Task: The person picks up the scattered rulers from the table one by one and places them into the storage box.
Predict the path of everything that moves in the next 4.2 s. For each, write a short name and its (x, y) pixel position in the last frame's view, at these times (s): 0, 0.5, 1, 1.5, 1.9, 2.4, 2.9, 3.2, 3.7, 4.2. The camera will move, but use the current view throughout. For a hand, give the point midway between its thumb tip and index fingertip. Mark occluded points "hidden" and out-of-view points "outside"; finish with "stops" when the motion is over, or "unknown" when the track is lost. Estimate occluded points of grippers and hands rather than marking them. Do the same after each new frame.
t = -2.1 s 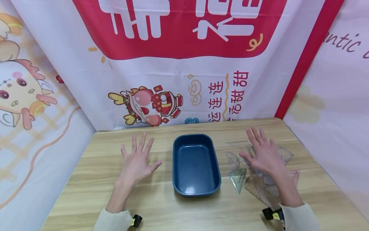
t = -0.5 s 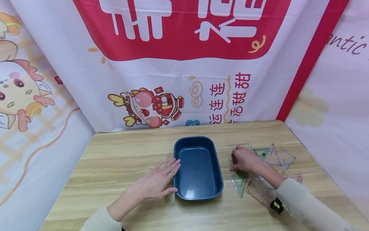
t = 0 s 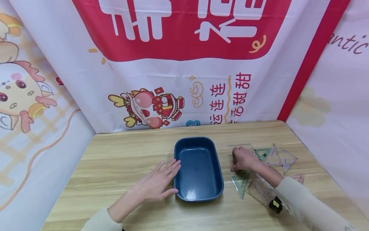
small pink protractor: (232, 160) (232, 160) (233, 162) (232, 156) (226, 155) (210, 151) (198, 150) (194, 150) (189, 154) (186, 156)
right hand: (229, 163) (227, 161) (228, 157) (229, 151) (222, 151) (208, 147) (195, 145) (191, 144) (186, 148) (183, 150)

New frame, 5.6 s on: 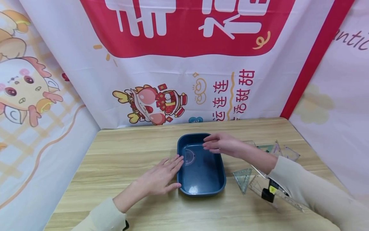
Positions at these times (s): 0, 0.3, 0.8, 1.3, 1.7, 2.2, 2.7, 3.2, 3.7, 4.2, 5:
green transparent set square: (242, 178) (242, 178) (242, 178) (242, 178) (241, 178) (240, 178) (239, 179) (236, 176) (237, 177) (238, 171) (239, 157)
right hand: (202, 143) (212, 145) (227, 157) (234, 172) (237, 179) (237, 179) (235, 179) (230, 176) (231, 172) (235, 167) (237, 155)

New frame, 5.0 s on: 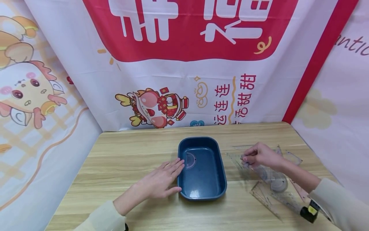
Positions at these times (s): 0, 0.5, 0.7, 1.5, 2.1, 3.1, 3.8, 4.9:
green transparent set square: (240, 161) (235, 158) (231, 156) (212, 153) (199, 152) (192, 154) (195, 160) (196, 161)
right hand: (238, 159) (233, 155) (229, 154) (212, 148) (200, 148) (193, 151) (197, 152) (219, 142)

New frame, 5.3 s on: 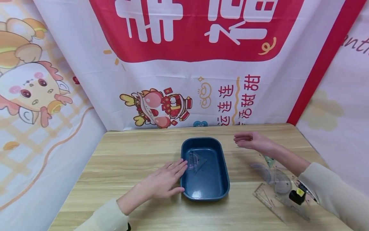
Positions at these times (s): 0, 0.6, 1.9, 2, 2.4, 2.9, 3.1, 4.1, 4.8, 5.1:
clear set square: (252, 151) (252, 151) (249, 149) (249, 149) (248, 149) (246, 149) (245, 148) (234, 148) (220, 151) (214, 153)
right hand: (232, 139) (243, 145) (243, 150) (243, 150) (240, 144) (238, 144) (237, 144) (232, 144) (218, 145) (212, 146)

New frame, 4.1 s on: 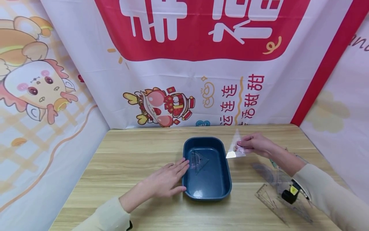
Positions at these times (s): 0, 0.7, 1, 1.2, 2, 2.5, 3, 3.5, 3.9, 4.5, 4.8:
clear set square: (236, 148) (222, 151) (216, 153) (213, 154) (203, 157) (198, 157) (196, 159) (197, 169) stops
right hand: (234, 144) (221, 145) (215, 146) (212, 147) (201, 150) (197, 150) (195, 151) (198, 148) (209, 145) (228, 150) (241, 156)

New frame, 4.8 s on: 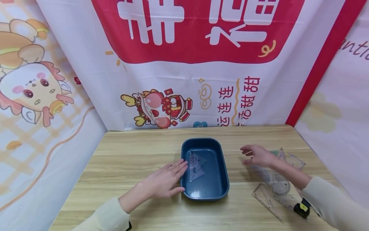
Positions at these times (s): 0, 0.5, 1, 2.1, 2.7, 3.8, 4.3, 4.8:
large clear protractor: (261, 173) (261, 173) (259, 171) (259, 171) (260, 170) (244, 159) (230, 153) (216, 152)
right hand: (238, 157) (252, 163) (255, 170) (253, 170) (255, 166) (240, 153) (227, 147) (215, 145)

